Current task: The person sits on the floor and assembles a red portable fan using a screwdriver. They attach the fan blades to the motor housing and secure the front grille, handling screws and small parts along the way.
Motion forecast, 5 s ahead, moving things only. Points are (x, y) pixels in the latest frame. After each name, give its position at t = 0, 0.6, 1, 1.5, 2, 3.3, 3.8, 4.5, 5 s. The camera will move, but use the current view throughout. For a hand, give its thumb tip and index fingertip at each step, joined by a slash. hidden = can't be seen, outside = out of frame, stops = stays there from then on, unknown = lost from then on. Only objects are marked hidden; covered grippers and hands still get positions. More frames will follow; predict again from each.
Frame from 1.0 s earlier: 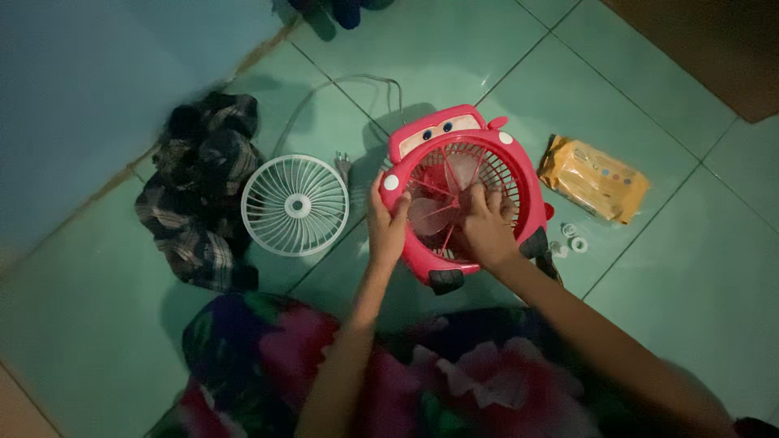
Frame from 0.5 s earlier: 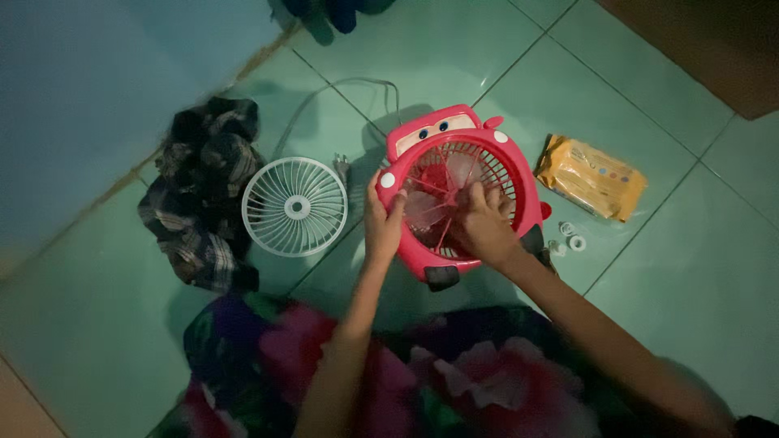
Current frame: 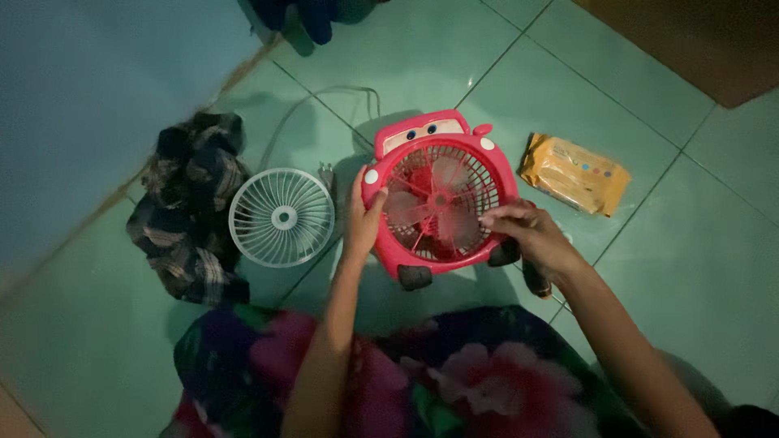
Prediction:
small white plastic hub piece: (542, 244) (542, 244) (542, 244) (542, 244) (546, 242) (465, 186) (450, 199) stops
left hand: (384, 188)/(365, 164) (383, 187)/(349, 165) (401, 202)/(383, 174) (429, 219)/(426, 218) (409, 212)/(413, 237) (423, 221)/(419, 231) (425, 220)/(420, 231) (439, 213)/(429, 210) (430, 200)/(428, 210)
right hand: (491, 221)/(485, 222) (563, 167)/(553, 166) (574, 220)/(563, 238) (613, 262)/(605, 271) (553, 252)/(566, 245) (475, 199)/(475, 180) (460, 213)/(455, 192) (553, 164)/(541, 188) (605, 223)/(589, 246)

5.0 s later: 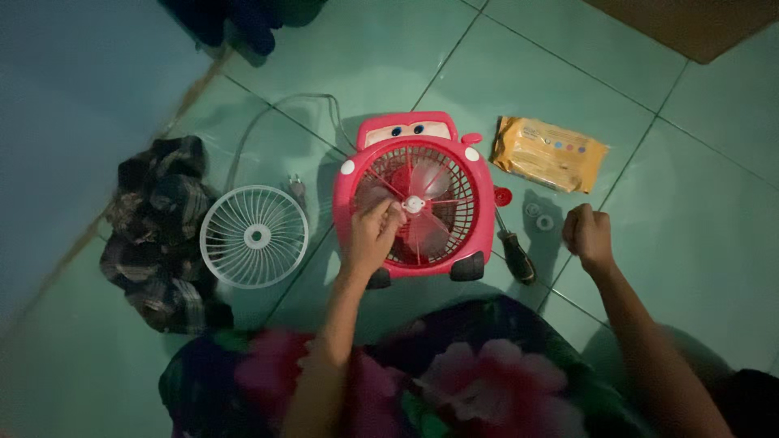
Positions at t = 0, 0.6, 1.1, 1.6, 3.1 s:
small red round cap: (503, 196) (503, 196) (503, 196) (513, 198) (526, 211)
left hand: (397, 206)/(398, 216) (411, 216)/(403, 187) (416, 213)/(409, 197) (418, 212)/(410, 196) (404, 212)/(393, 194)
right hand: (584, 205)/(571, 230) (484, 199)/(486, 197) (517, 219)/(517, 189) (511, 216)/(513, 191) (525, 228)/(524, 202)

